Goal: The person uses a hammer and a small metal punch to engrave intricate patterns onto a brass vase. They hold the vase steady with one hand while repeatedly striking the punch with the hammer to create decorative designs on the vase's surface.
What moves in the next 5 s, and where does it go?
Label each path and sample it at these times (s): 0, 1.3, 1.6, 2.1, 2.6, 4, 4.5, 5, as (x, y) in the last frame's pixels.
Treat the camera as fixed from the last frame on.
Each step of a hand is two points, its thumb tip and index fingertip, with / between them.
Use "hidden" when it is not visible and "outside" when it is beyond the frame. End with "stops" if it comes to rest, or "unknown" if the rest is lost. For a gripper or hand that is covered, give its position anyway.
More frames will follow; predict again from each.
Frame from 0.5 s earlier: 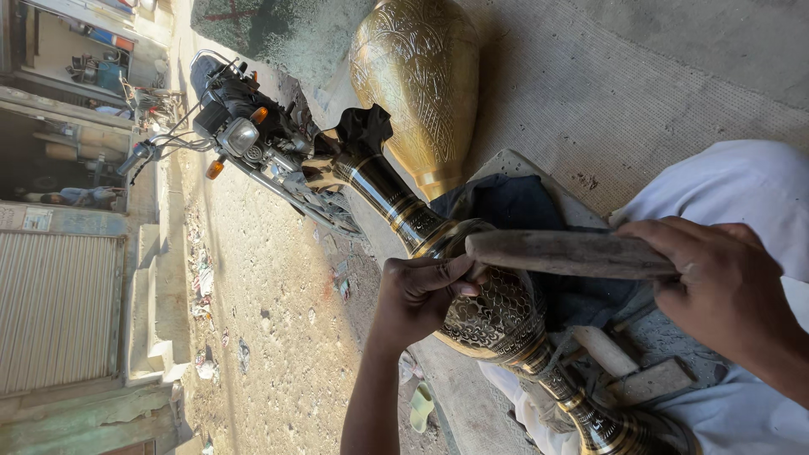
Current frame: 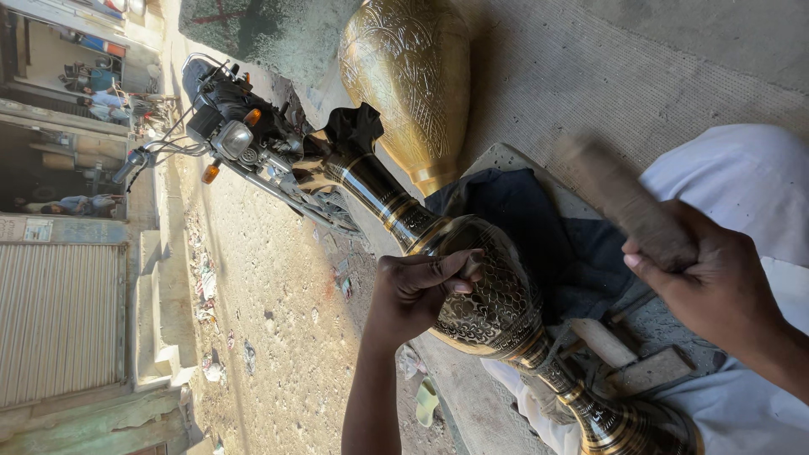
wooden stick mallet: (626, 202) (697, 157) (661, 196) (657, 207) (565, 244) (585, 277) (597, 259) (569, 274)
small metal punch: (474, 268) (491, 259) (493, 261) (442, 274) (475, 297) (479, 298) stops
left hand: (464, 276)/(473, 258) (463, 273)/(488, 251) (468, 283)/(488, 246) (445, 293)/(435, 262) (466, 312)/(469, 282) (461, 308)/(471, 288) stops
right hand: (631, 257)/(640, 230) (632, 236)/(633, 211) (634, 239)/(646, 232) (649, 259)/(671, 227) (645, 277)/(611, 223) (635, 283)/(619, 244) (632, 271)/(628, 240) (650, 288)/(619, 255)

